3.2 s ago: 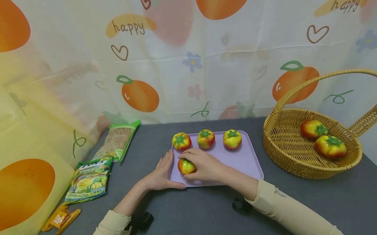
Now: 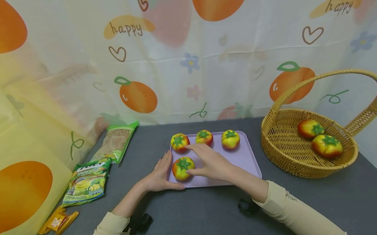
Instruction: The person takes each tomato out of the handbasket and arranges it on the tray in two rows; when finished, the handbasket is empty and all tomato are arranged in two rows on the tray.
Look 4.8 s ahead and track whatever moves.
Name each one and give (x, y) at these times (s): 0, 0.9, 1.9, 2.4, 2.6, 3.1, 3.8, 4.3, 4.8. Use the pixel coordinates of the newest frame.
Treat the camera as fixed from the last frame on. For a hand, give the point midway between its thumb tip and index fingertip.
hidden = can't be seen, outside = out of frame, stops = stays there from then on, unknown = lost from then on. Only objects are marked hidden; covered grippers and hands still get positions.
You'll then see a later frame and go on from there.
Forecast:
red-yellow tomato: (327, 146) (327, 146) (323, 145) (322, 145) (322, 145) (321, 144) (307, 140) (290, 143) (258, 151)
right hand: (183, 159) (263, 138) (314, 143) (317, 146) (318, 146) (317, 145) (297, 138) (279, 141) (248, 150)

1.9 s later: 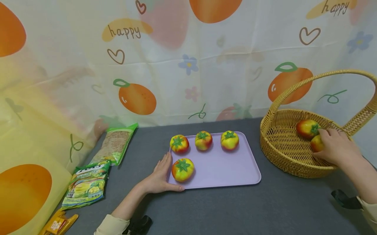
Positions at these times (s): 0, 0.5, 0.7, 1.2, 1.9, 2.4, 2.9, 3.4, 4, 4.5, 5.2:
red-yellow tomato: (322, 145) (321, 145) (320, 145) (319, 144) (305, 140) (289, 143) (257, 152) (232, 158) (214, 162) (211, 164) (208, 165)
right hand: (313, 143) (316, 145) (317, 146) (315, 145) (296, 138) (277, 141) (247, 150) (223, 157) (207, 162) (202, 164) (200, 165)

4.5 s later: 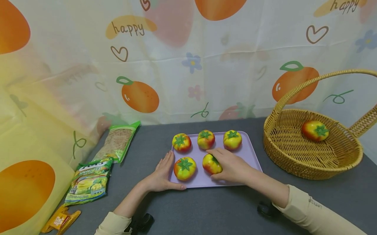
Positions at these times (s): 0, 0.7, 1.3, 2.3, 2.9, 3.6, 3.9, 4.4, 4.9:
right hand: (205, 164) (202, 164) (201, 163) (251, 139) (296, 129) (303, 130) stops

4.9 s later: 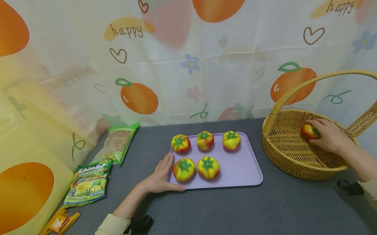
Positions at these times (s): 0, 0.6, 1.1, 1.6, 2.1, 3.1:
red-yellow tomato: (311, 131) (308, 132) (295, 137) (267, 148) (247, 159) (237, 165)
right hand: (303, 131) (297, 131) (285, 137) (259, 147) (238, 159) (228, 163)

